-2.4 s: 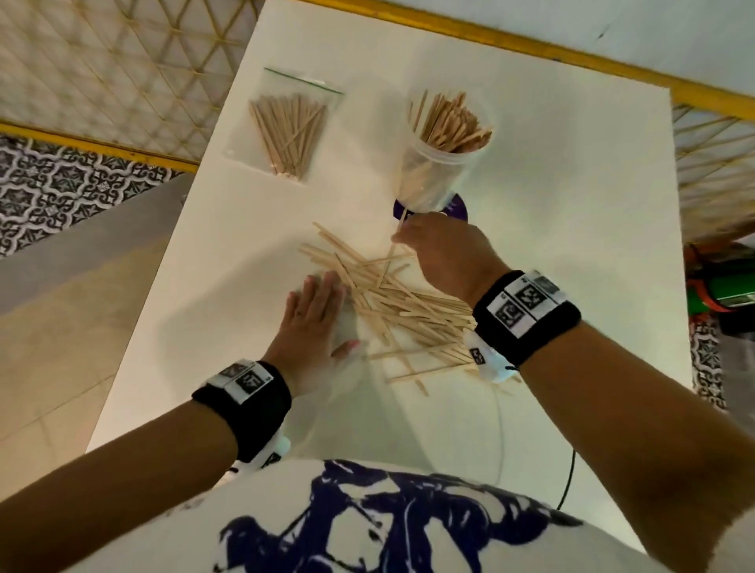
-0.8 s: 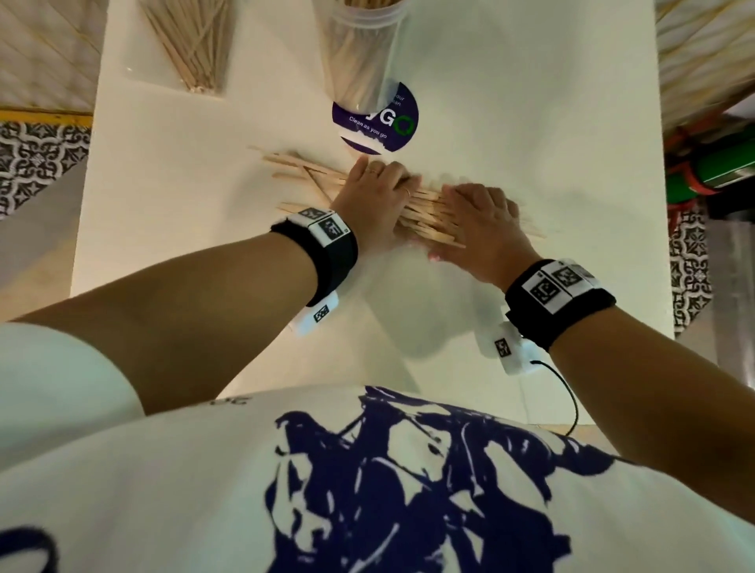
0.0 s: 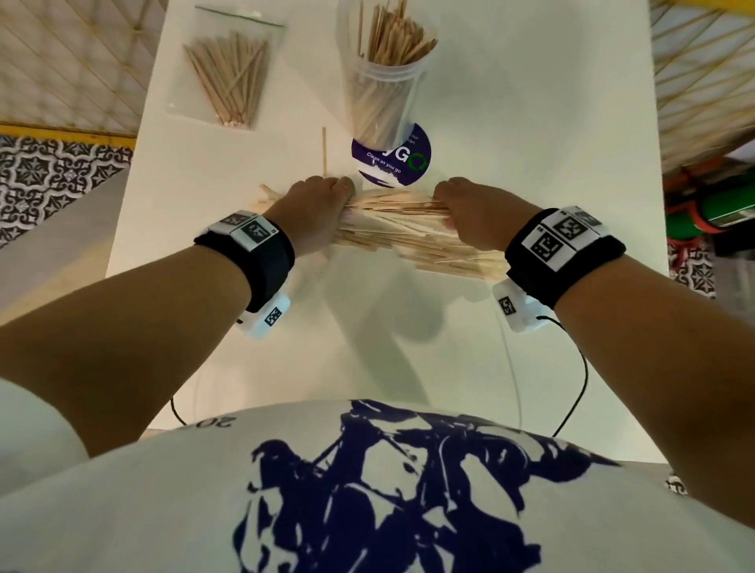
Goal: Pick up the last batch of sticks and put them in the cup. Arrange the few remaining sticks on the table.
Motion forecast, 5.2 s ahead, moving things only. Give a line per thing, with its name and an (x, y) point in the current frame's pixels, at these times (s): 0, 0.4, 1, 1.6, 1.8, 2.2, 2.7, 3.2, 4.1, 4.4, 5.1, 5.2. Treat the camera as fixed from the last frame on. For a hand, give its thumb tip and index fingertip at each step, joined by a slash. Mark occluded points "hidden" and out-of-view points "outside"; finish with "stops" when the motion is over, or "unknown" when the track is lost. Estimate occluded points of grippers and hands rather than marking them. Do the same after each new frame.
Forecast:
bunch of wooden sticks: (395, 213) (411, 171) (363, 150) (328, 115) (349, 80) (381, 22) (341, 95) (360, 100) hidden hidden hidden hidden
bunch of wooden sticks: (431, 252) (431, 252) (431, 252) (431, 252) (431, 252) (431, 252) (431, 252) (431, 252) (431, 252) (431, 252) (394, 252) (383, 254)
left hand: (345, 205)/(346, 192) (292, 189)/(281, 193) (362, 203)/(370, 189) (351, 108)/(371, 116) (354, 177)/(334, 125) (351, 170)/(358, 190) (320, 175)/(337, 168) (333, 157)/(362, 159) (303, 180)/(308, 180) (346, 216)/(333, 171) (276, 327)/(271, 285) (289, 311)/(293, 271)
right hand: (448, 218)/(438, 199) (417, 210)/(440, 213) (344, 160)/(354, 178) (308, 178)/(309, 177) (308, 122)/(315, 132) (324, 32)/(336, 65) (289, 123)/(298, 119) (315, 93)/(316, 100) (325, 26)/(354, 1) (355, 20)/outside (420, 299)/(439, 247) (412, 287)/(416, 246)

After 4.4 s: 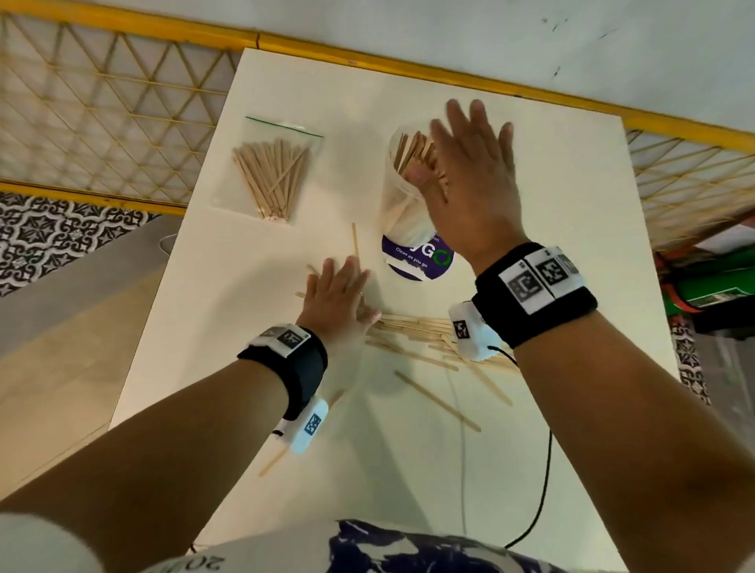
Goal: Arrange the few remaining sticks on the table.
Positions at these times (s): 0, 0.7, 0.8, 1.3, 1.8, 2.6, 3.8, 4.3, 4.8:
bunch of wooden sticks: (407, 331) (426, 356) (417, 357) (425, 349) (424, 339) (430, 352) (379, 344) (387, 333) (387, 335)
left hand: (378, 309)/(366, 265) (306, 423)/(300, 375) (319, 404)/(322, 361) (376, 371)/(372, 298) (413, 344)/(405, 295) (429, 392)/(394, 303) (354, 369)/(335, 313) (358, 352)/(330, 294) (381, 356)/(360, 293)
right hand: (415, 163)/(439, 123) (451, 395)/(465, 340) (442, 381)/(443, 338) (523, 336)/(542, 325) (503, 318)/(520, 298) (409, 395)/(446, 313) (373, 377)/(408, 307) (410, 342)/(437, 284) (396, 357)/(405, 284)

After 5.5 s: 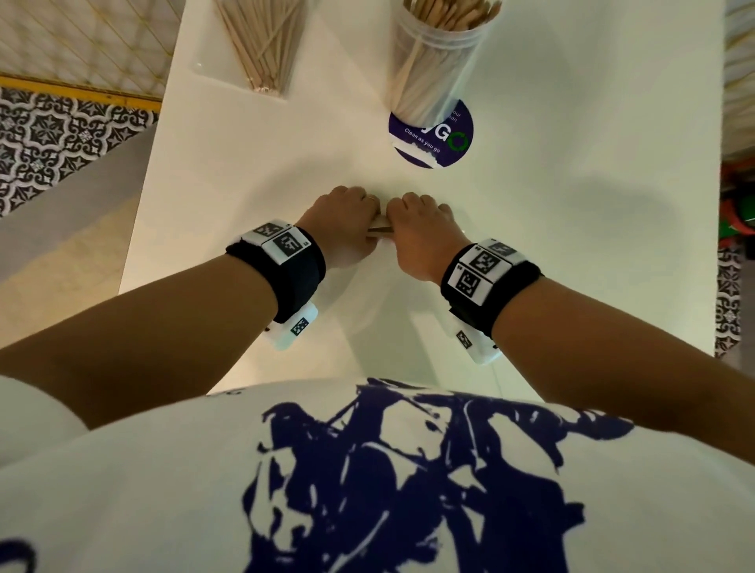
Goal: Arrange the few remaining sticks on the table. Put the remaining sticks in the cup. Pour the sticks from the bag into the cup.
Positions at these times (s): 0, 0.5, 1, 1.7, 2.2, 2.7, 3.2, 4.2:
bunch of wooden sticks: (381, 228) (388, 232) (423, 167) outside outside outside hidden hidden
clear zip bag with green seal: (257, 41) (257, 41) (257, 41) (257, 41) (257, 41) (257, 41) (260, 17) (304, 158)
left hand: (375, 232)/(367, 224) (381, 237)/(373, 223) (396, 177)/(402, 166) outside (420, 47)/(467, 36) (301, 56)/(332, 74) (289, 24)/(293, 49) (368, 200)/(353, 171)
right hand: (398, 234)/(398, 216) (395, 237)/(398, 223) (398, 230)/(406, 220) outside outside outside outside (406, 101)/(409, 87)

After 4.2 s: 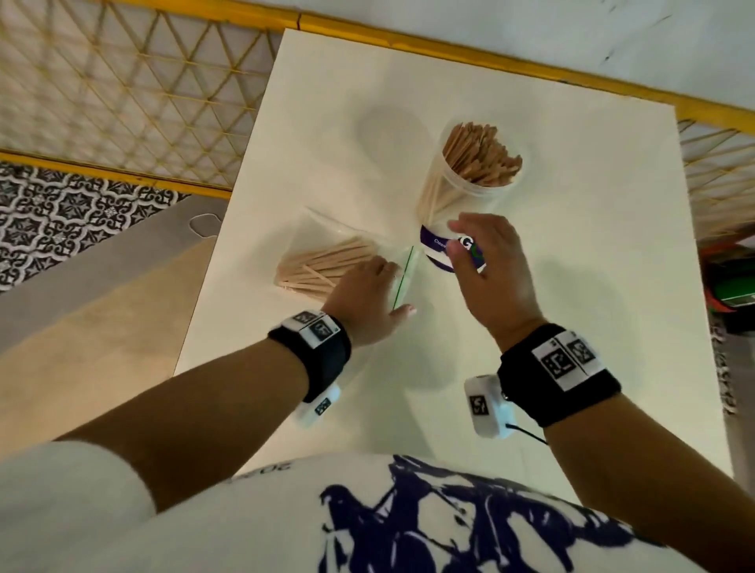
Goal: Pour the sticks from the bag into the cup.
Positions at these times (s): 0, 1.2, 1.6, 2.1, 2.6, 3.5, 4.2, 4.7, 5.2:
clear zip bag with green seal: (344, 262) (375, 326) (438, 300) (474, 209) (452, 228) (401, 244) (313, 187) (284, 208) (318, 194)
handful of wooden sticks: hidden hidden hidden hidden hidden (426, 297) (547, 103) (475, 145) hidden
small handful of wooden sticks: hidden hidden hidden hidden hidden hidden (294, 229) (260, 245) (296, 228)
left hand: (410, 307)/(393, 279) (429, 326)/(431, 310) (372, 264)/(372, 227) (366, 293)/(422, 304) (410, 279)/(442, 280) (404, 267)/(403, 246) (288, 207)/(281, 211) (255, 224)/(250, 224) (289, 203)/(282, 202)
right hand: (454, 240)/(453, 226) (423, 321)/(425, 354) (505, 294)/(520, 324) (616, 228)/(572, 271) (649, 313)/(656, 344) (394, 281)/(391, 284) (501, 122)/(512, 118) (474, 98)/(481, 77) (388, 208)/(373, 209)

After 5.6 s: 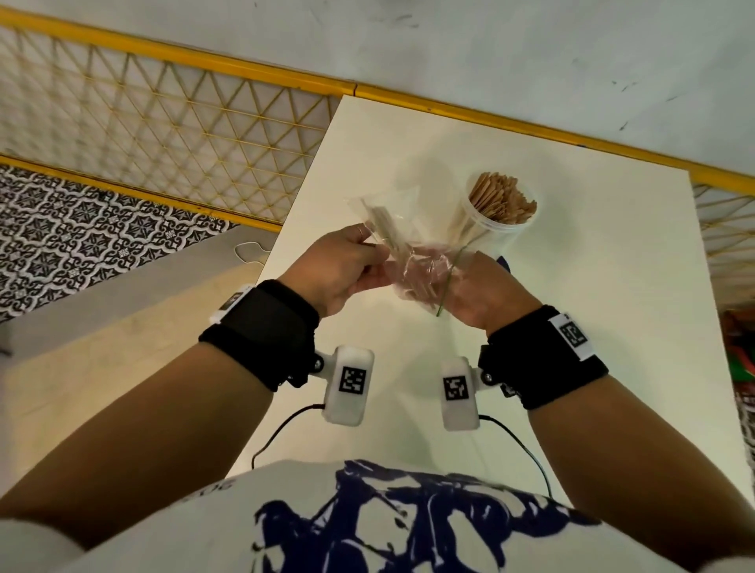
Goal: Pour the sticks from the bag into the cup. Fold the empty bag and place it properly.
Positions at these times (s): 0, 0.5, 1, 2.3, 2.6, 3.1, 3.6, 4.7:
clear zip bag with green seal: (407, 248) (407, 287) (357, 246) (396, 211) (410, 232) (430, 370) (446, 392) (446, 392)
small handful of wooden sticks: (392, 236) (395, 279) (512, 182) hidden hidden hidden hidden hidden
left hand: (388, 253)/(396, 234) (358, 201)/(374, 244) (293, 224)/(308, 237) (311, 189)/(328, 202) (320, 213)/(323, 223) (416, 422)/(416, 376) (427, 365)/(436, 330) (426, 367)/(410, 319)
right hand: (413, 256)/(398, 260) (428, 308)/(421, 306) (492, 187)/(495, 185) (457, 249)/(452, 242) (484, 273)/(482, 273) (476, 356)/(490, 333) (459, 384)/(469, 338) (473, 383)/(498, 346)

